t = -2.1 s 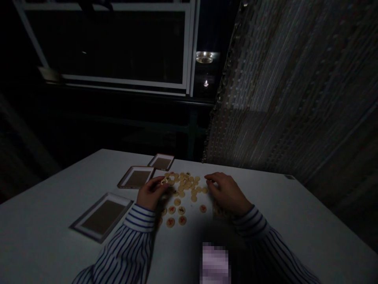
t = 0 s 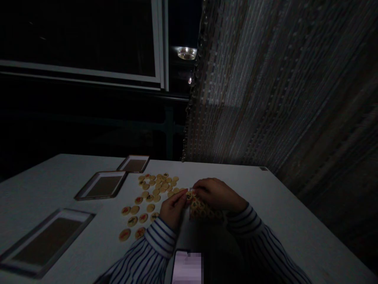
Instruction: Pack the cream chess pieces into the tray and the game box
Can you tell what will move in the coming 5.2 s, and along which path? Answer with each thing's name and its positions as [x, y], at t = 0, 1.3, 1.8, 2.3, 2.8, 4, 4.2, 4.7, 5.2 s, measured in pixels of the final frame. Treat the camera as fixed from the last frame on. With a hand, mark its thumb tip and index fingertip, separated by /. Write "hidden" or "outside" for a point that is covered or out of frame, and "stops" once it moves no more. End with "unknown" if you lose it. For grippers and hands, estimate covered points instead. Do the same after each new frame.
round cream chess piece: [190, 192] [190, 196] [190, 197] [200, 190] [200, 195] [198, 198] [198, 199] [198, 199] hidden
left hand: [189, 196]/[189, 190] [189, 197]/[188, 194] [189, 197]/[188, 195] [186, 195]/[185, 195] [186, 195]/[186, 195] [186, 196]/[185, 196] [186, 196]/[186, 195] [186, 195]/[185, 196] [160, 177]/[160, 177]
right hand: [197, 190]/[192, 191] [194, 197]/[189, 193] [191, 200]/[189, 195] [199, 193]/[198, 187] [201, 197]/[201, 194] [204, 197]/[198, 196] [204, 198]/[198, 198] [204, 197]/[198, 196] [199, 187]/[196, 185]

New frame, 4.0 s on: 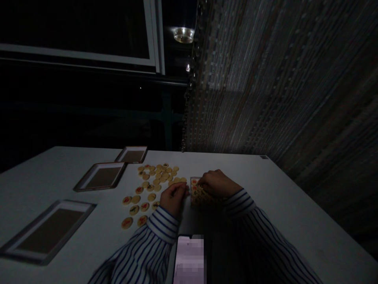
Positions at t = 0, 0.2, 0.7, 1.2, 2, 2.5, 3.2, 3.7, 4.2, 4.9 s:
round cream chess piece: hidden hidden hidden hidden [159, 177] [157, 175] [156, 180] [158, 183] [163, 192] [161, 193]
left hand: [187, 185]/[186, 185] [187, 185]/[186, 184] [187, 184]/[186, 185] [160, 167]/[159, 167] [152, 180]/[154, 173] [154, 183]/[157, 175] [156, 179]/[157, 178] [151, 179]/[152, 177] [146, 179]/[148, 176] [150, 180]/[152, 179]
right hand: [204, 185]/[199, 185] [204, 186]/[199, 186] [205, 185]/[198, 185] [200, 175]/[196, 174] [165, 179]/[167, 177] [159, 175]/[159, 175] [158, 177]/[155, 176] [159, 187]/[159, 182] [162, 197]/[165, 192] [171, 193]/[170, 187]

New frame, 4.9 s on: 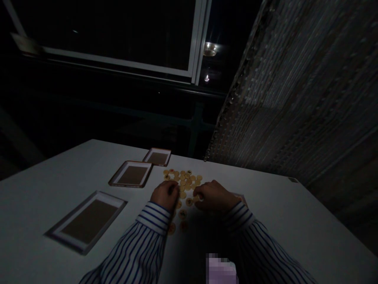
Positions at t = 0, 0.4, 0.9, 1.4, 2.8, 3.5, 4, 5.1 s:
round cream chess piece: [196, 199] [196, 198] [191, 188] [189, 190] [192, 195] stops
round cream chess piece: hidden hidden hidden hidden hidden [179, 203] [180, 192] [178, 196]
left hand: [177, 186]/[178, 185] [179, 188]/[180, 186] [188, 192]/[189, 188] [189, 190]/[187, 189] [179, 203]/[178, 197] [179, 206]/[180, 204] [181, 192]/[180, 191] [169, 181]/[170, 180]
right hand: [198, 204]/[196, 197] [198, 203]/[195, 199] [194, 191]/[188, 189] [192, 192]/[188, 189] [193, 198]/[190, 194] [196, 194]/[188, 190] [194, 189]/[188, 184] [180, 199]/[177, 194]

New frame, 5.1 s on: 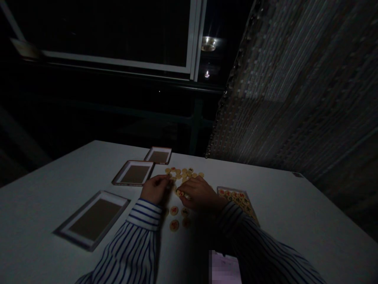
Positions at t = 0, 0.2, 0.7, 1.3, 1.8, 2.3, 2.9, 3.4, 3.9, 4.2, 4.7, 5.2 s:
round cream chess piece: hidden hidden hidden hidden [202, 187] [198, 176] [193, 184] [190, 191] [198, 193] [199, 198] stops
left hand: [171, 179]/[171, 178] [166, 177]/[168, 177] [166, 178]/[167, 177] [173, 181]/[174, 181] [176, 184]/[177, 183] [178, 184]/[179, 183] [191, 187]/[188, 182] [191, 188]/[186, 186] unknown
right hand: [182, 197]/[179, 191] [182, 200]/[181, 196] [181, 203]/[182, 201] [206, 185]/[203, 183] [205, 188]/[203, 186] [201, 176]/[195, 171] [194, 187]/[192, 181] [191, 195]/[186, 188] [200, 196]/[199, 193] [200, 201]/[200, 196] [199, 189]/[197, 186] [200, 180]/[197, 178]

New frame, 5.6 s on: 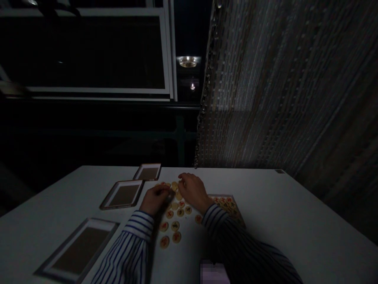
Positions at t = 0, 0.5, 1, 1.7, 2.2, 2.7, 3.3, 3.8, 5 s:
round cream chess piece: [169, 193] [167, 189] [172, 196] [172, 202] hidden hidden hidden hidden [175, 207]
round cream chess piece: hidden hidden hidden hidden hidden [168, 195] [164, 188] [167, 194] [171, 200]
left hand: [172, 190]/[171, 190] [167, 187]/[169, 186] [161, 187]/[162, 189] [163, 203]/[165, 200] [163, 203]/[165, 201] [164, 198]/[164, 197] [162, 189]/[164, 191] [164, 191]/[167, 193] [153, 200]/[154, 203]
right hand: [182, 183]/[179, 177] [170, 193]/[167, 189] [169, 196]/[168, 193] [172, 201]/[172, 202] [172, 202]/[170, 202] [174, 198]/[170, 194] [169, 195]/[165, 189] [166, 197]/[164, 190] [189, 185]/[188, 184]

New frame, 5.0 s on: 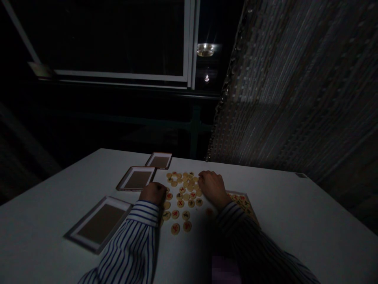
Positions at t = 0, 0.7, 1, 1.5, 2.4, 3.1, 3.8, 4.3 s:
round cream chess piece: hidden hidden [201, 186] [197, 179] [189, 184] [190, 184] [203, 182] [218, 189]
left hand: [165, 188]/[165, 191] [175, 185]/[175, 186] [176, 185]/[176, 186] [181, 186]/[182, 186] [189, 184]/[189, 183] [190, 183]/[189, 181] [204, 183]/[202, 180] [218, 192]/[215, 189]
right hand: [201, 178]/[200, 177] [203, 183]/[200, 183] [202, 185]/[202, 185] [199, 179]/[197, 180] [192, 181]/[189, 186] [217, 176]/[211, 174] [222, 181]/[214, 178] [222, 188]/[216, 187]

